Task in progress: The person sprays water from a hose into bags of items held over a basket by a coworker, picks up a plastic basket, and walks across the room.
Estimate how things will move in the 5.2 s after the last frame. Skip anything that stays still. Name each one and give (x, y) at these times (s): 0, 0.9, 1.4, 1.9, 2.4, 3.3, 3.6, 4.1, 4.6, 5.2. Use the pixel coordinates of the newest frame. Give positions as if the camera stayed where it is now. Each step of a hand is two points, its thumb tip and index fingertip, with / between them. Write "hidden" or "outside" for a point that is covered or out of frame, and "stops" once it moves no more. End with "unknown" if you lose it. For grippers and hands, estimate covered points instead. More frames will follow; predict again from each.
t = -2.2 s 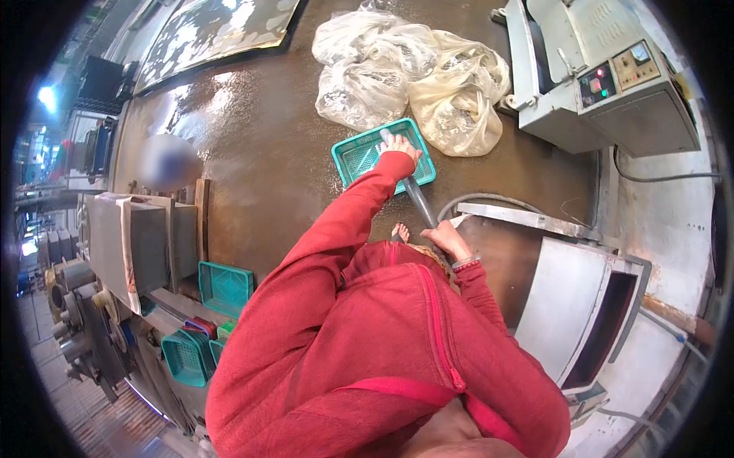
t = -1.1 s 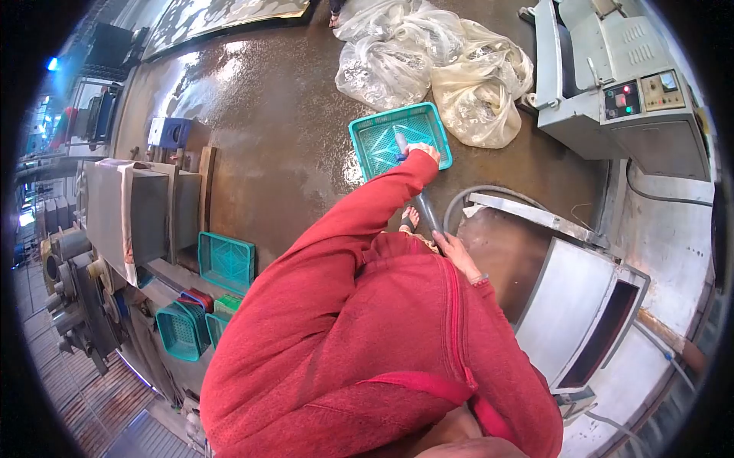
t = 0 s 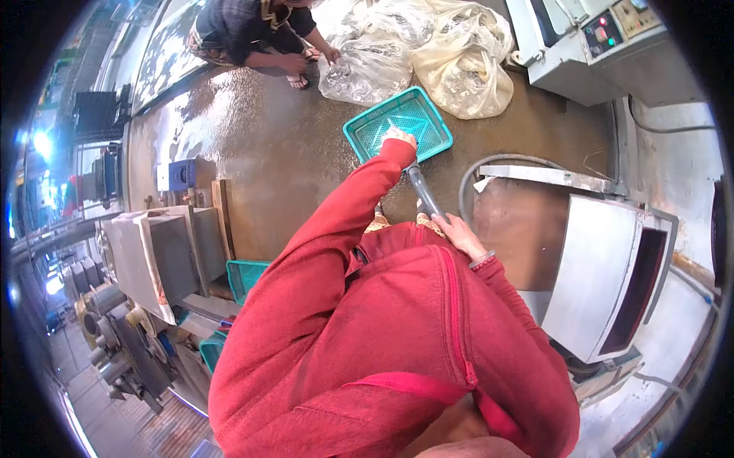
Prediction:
grey hose with blue valve nozzle: (421, 188) (427, 182) (444, 191) (423, 192) (424, 175) (409, 175) (402, 179) (397, 186) (400, 183) (406, 186)
left hand: (409, 146)/(405, 145) (422, 140)/(418, 137) (442, 149)/(432, 148) (405, 152)/(400, 153) (359, 217)/(352, 212) (311, 267)/(307, 264) (319, 273)/(318, 272) (300, 271)/(298, 271) (312, 272)/(311, 272) (315, 264)/(318, 261)
right hand: (437, 216)/(441, 218) (436, 211)/(444, 186) (459, 223)/(463, 199) (441, 219)/(441, 194) (441, 201)/(441, 181) (426, 198)/(426, 177) (417, 203)/(419, 181) (412, 210)/(414, 187) (417, 211)/(419, 189) (421, 212)/(422, 190)

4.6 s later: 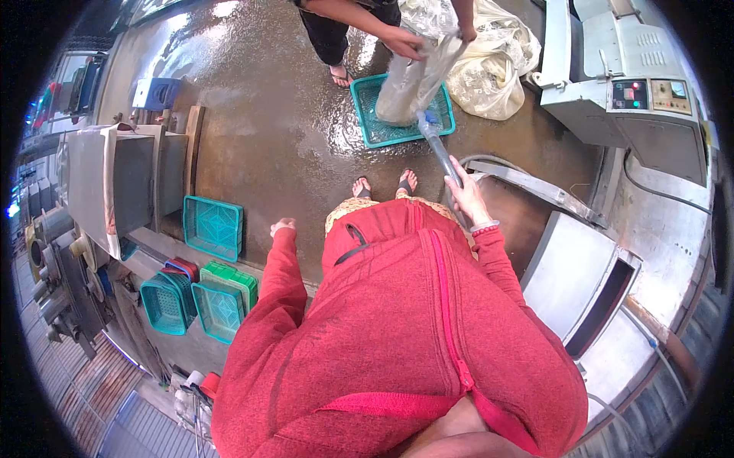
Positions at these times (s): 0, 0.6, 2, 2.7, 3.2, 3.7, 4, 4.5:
grey hose with blue valve nozzle: (438, 148) (443, 153) (456, 156) (464, 157) (440, 176) (494, 187) (486, 181) (500, 146)
left hand: (293, 220)/(292, 221) (301, 212)/(305, 210) (303, 215)/(308, 214) (369, 177)/(363, 169) (437, 128)/(425, 122) (487, 147)/(478, 133) (485, 139)/(480, 124) (354, 198)/(351, 193)
right hand: (449, 180)/(455, 160) (451, 182)/(456, 162) (464, 190)/(467, 171) (469, 188)/(473, 168) (463, 203)/(472, 179) (513, 236)/(513, 221) (497, 228)/(499, 221) (494, 189)/(497, 177)

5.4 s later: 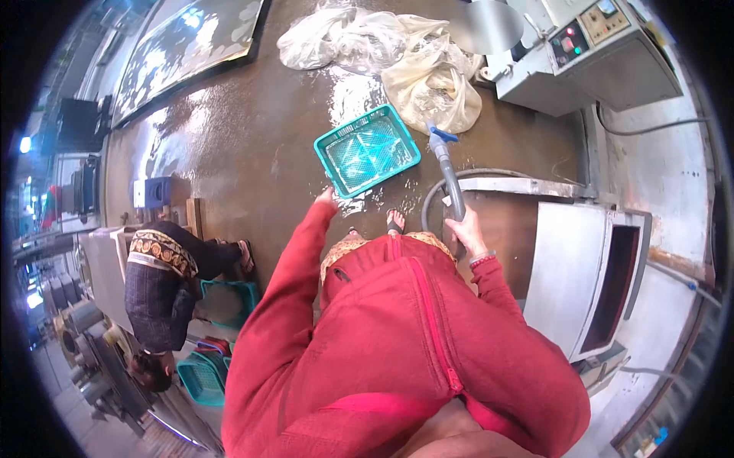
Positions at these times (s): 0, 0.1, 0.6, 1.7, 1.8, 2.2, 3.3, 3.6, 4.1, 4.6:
grey hose with blue valve nozzle: (448, 173) (447, 177) (427, 189) (416, 213) (415, 213) hidden hidden (419, 206) (407, 154) (385, 176)
left hand: (339, 200)/(335, 191) (368, 173)/(360, 154) (441, 94)/(432, 83) unknown
right hand: (449, 220)/(451, 211) (449, 224)/(451, 215) (432, 234)/(435, 220) (399, 220)/(411, 215) (399, 217)/(410, 212) (401, 214)/(411, 210) (402, 225)/(417, 219) (400, 229)/(417, 220) (411, 202)/(417, 195) (395, 211)/(405, 199)

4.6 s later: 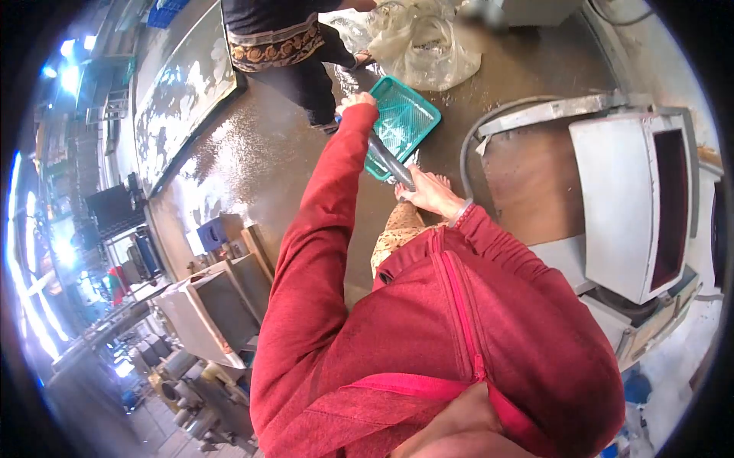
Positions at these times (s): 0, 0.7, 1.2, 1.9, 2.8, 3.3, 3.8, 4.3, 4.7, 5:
grey hose with blue valve nozzle: (387, 158) (410, 167) (400, 186) (415, 183) (373, 179) (369, 185) (386, 179) stops
left hand: (370, 103)/(364, 103) (387, 119)/(379, 118) (378, 138)/(366, 137) (393, 135)/(387, 132) (346, 284)/(350, 286) (345, 277)/(348, 280) (345, 279)/(349, 280) (347, 275)/(351, 278) stops
right hand: (404, 193)/(412, 175) (434, 201)/(438, 185) (425, 223)/(428, 208) (425, 215)/(433, 196) (400, 199)/(406, 187) (396, 207)/(403, 195) (410, 199)/(417, 191) (418, 199)/(425, 190) stops

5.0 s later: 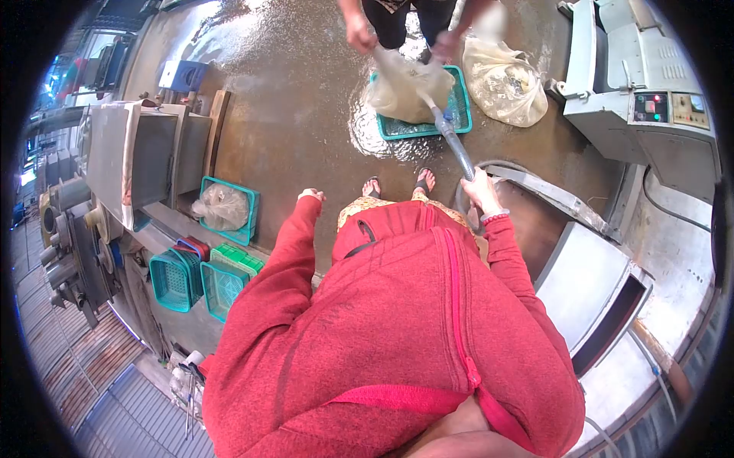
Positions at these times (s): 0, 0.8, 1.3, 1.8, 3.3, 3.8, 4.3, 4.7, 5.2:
grey hose with blue valve nozzle: (454, 144) (452, 140) (455, 168) (446, 172) (480, 166) (487, 128) (494, 100) (454, 115) (478, 119)
left hand: (321, 193)/(322, 199) (413, 126)/(399, 118) (448, 113)/(440, 114) (442, 117)/(433, 117) (488, 124)/(478, 121) (421, 110)/(409, 100) (319, 254)/(319, 255) (301, 200)/(301, 200) (295, 234)/(297, 231)
right hand: (464, 181)/(471, 178) (462, 179)/(468, 173) (465, 189)/(472, 181) (458, 195)/(467, 191) (493, 208)/(495, 200) (497, 176)/(501, 173) (491, 143)/(498, 142) (455, 151)/(462, 146) (467, 149)/(472, 151)

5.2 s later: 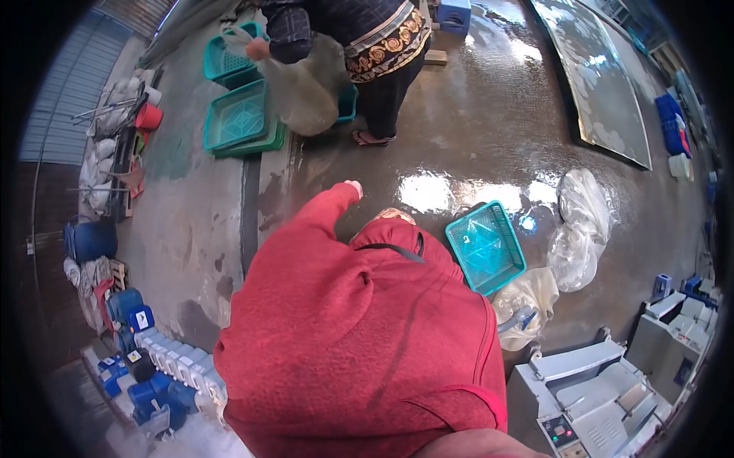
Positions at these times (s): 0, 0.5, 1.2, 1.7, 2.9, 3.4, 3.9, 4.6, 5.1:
grey hose with blue valve nozzle: (510, 323) (509, 312) (510, 316) (507, 321) (498, 322) (509, 323) (507, 346) (508, 337) (516, 330)
left hand: (357, 196)/(359, 195) (355, 207)/(357, 206) (356, 210)/(357, 210) (367, 199)/(367, 199) (375, 190)/(382, 187) (459, 223)/(469, 207) (468, 241)/(470, 235) (390, 226)/(390, 226) (422, 193)/(421, 195)
right hand: (484, 323)/(484, 327) (483, 316)/(484, 321) (479, 323)/(480, 328) (473, 327)/(473, 331) (474, 324)/(478, 325) (484, 339)/(485, 339) (479, 357)/(481, 359) (481, 353)/(484, 355) (487, 342)/(487, 345)

